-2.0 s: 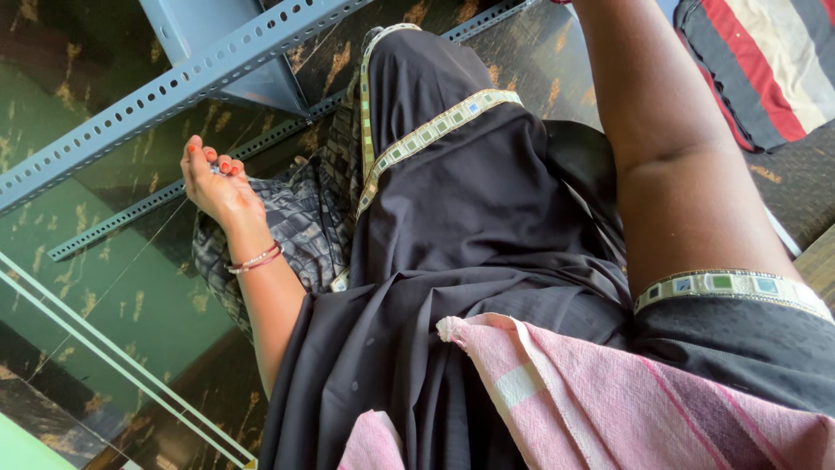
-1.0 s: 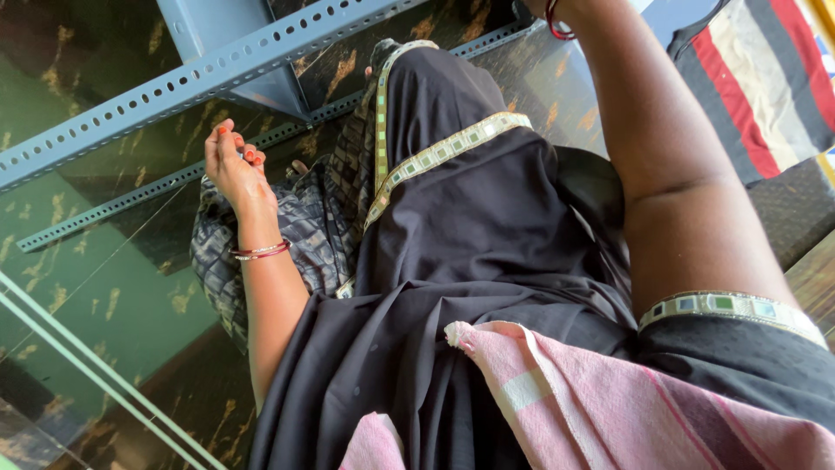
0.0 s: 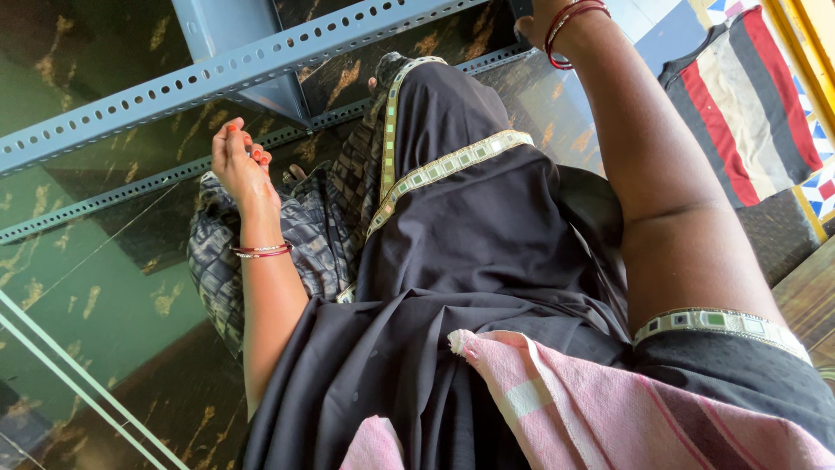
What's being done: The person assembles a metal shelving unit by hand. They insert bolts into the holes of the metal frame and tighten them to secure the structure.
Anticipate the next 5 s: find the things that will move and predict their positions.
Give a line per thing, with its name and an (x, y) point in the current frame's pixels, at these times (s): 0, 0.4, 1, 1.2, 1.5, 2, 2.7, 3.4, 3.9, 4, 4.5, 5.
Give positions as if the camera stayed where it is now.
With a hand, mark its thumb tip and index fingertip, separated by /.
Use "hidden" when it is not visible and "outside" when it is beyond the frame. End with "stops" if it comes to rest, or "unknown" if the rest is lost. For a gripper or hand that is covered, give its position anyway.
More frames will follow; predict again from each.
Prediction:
right hand: (522, 24)/(539, 12) (512, 30)/(525, 6) (513, 27)/outside (509, 29)/outside (507, 28)/outside (498, 35)/outside (496, 30)/outside (487, 35)/outside (474, 42)/outside (472, 43)/outside (472, 43)/outside (472, 6)/outside

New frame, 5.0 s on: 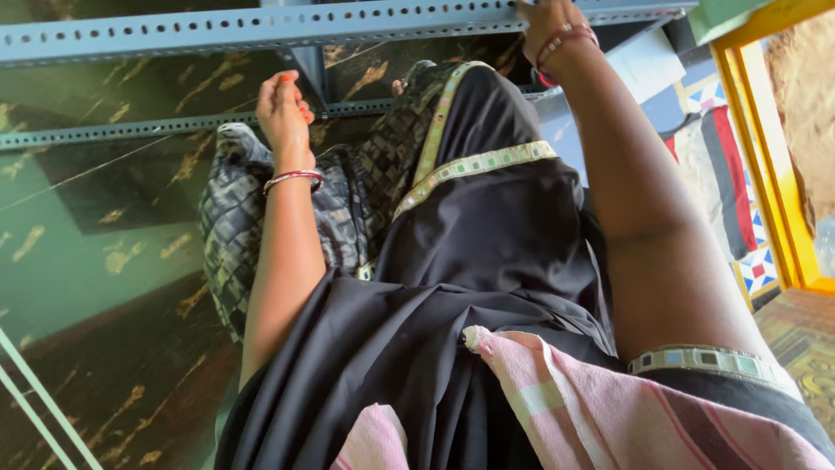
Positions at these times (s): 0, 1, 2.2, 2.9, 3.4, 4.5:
right hand: (531, 34)/(523, 2) (499, 64)/(508, 1) (487, 67)/(483, 2) (485, 67)/(479, 4) (480, 64)/(469, 1) (467, 58)/(455, 10)

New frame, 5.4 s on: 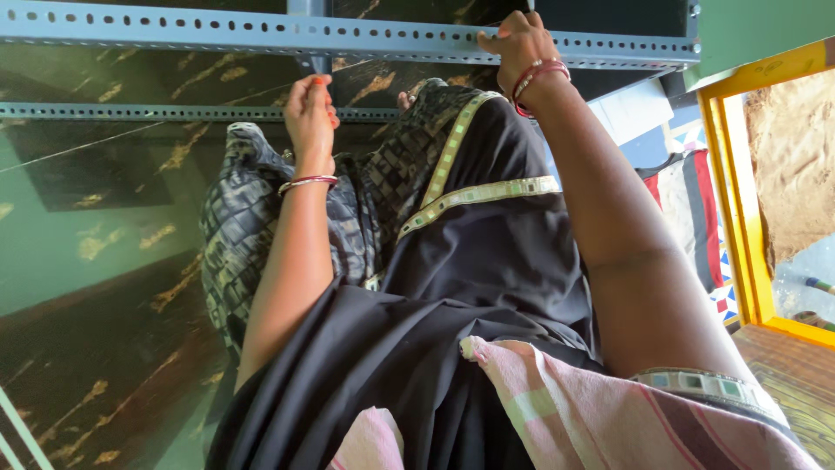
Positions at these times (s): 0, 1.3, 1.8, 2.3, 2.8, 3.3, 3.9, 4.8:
right hand: (512, 56)/(478, 37) (479, 63)/(472, 31) (461, 67)/(461, 27) (457, 70)/(458, 27) (448, 72)/(446, 26) (435, 78)/(443, 27) (416, 69)/(429, 24) (406, 77)/(418, 23)

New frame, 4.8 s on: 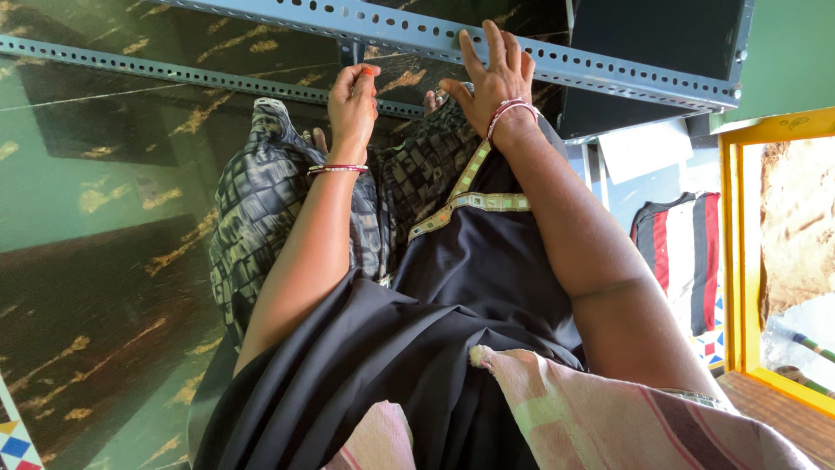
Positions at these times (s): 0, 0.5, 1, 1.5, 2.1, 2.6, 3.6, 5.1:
blue-grey metal shelf panel: (351, 50) (351, 50) (351, 50) (351, 50) (351, 50) (351, 50) (351, 50) outside
left hand: (370, 72)/(378, 73) (370, 71)/(380, 73) (370, 71)/(379, 72) (371, 71)/(380, 70) (372, 71)/(380, 71) (371, 72)/(380, 71) (317, 48)/(340, 64) (341, 31)/(360, 57)
right hand: (445, 83)/(466, 33) (437, 90)/(453, 31) (433, 87)/(450, 32) (424, 89)/(438, 28) (416, 84)/(439, 27) (414, 82)/(437, 25) (470, 57)/(438, 23) (437, 43)/(423, 7)

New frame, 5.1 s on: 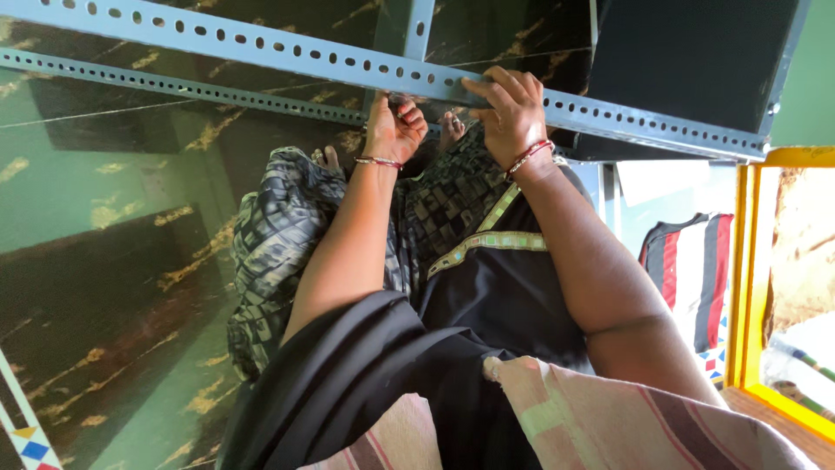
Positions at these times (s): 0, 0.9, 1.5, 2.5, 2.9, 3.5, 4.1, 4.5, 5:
left hand: (380, 81)/(396, 107) (396, 85)/(407, 114) (404, 87)/(412, 110) (395, 84)/(409, 108) (387, 113)/(393, 116) (384, 105)/(387, 101) (411, 95)/(409, 61) (406, 95)/(405, 57) (404, 95)/(398, 54)
right hand: (476, 112)/(467, 84) (444, 116)/(440, 82) (444, 112)/(441, 79) (448, 107)/(445, 72) (451, 104)/(446, 70) (448, 102)/(444, 70) (445, 103)/(443, 71) stops

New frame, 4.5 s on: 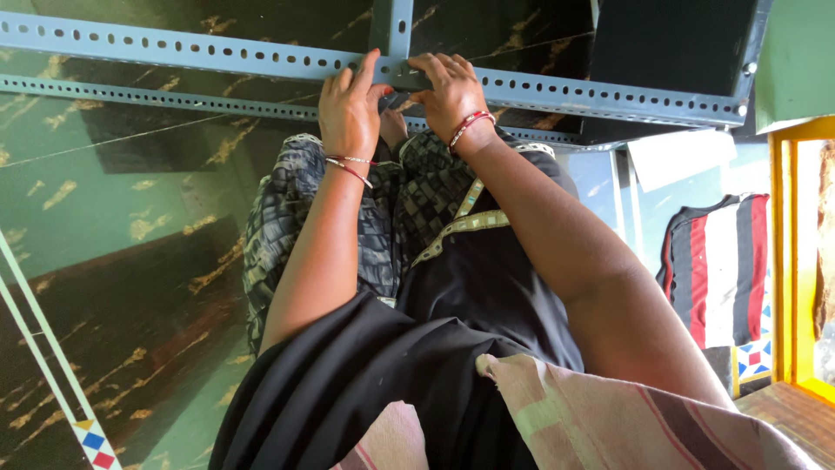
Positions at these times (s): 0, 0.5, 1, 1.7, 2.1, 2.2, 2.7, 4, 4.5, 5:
blue-grey metal shelf panel: (391, 35) (387, 36) (370, 37) (362, 34) (373, 36) (383, 31) (384, 39) (386, 2) stops
left hand: (383, 88)/(376, 49) (382, 88)/(369, 47) (359, 75)/(346, 63) (373, 92)/(351, 79) (383, 108)/(362, 87) (390, 109)/(374, 88) (398, 113)/(388, 100) outside/(370, 8) (316, 13)/outside (335, 5)/(368, 8)
right hand: (419, 93)/(414, 61) (419, 95)/(412, 63) (422, 97)/(415, 50) (413, 94)/(411, 55) (417, 99)/(426, 55) (413, 102)/(424, 57) (404, 105)/(422, 60) (406, 108)/(417, 48) (362, 52)/(351, 26) (362, 48)/(357, 21)

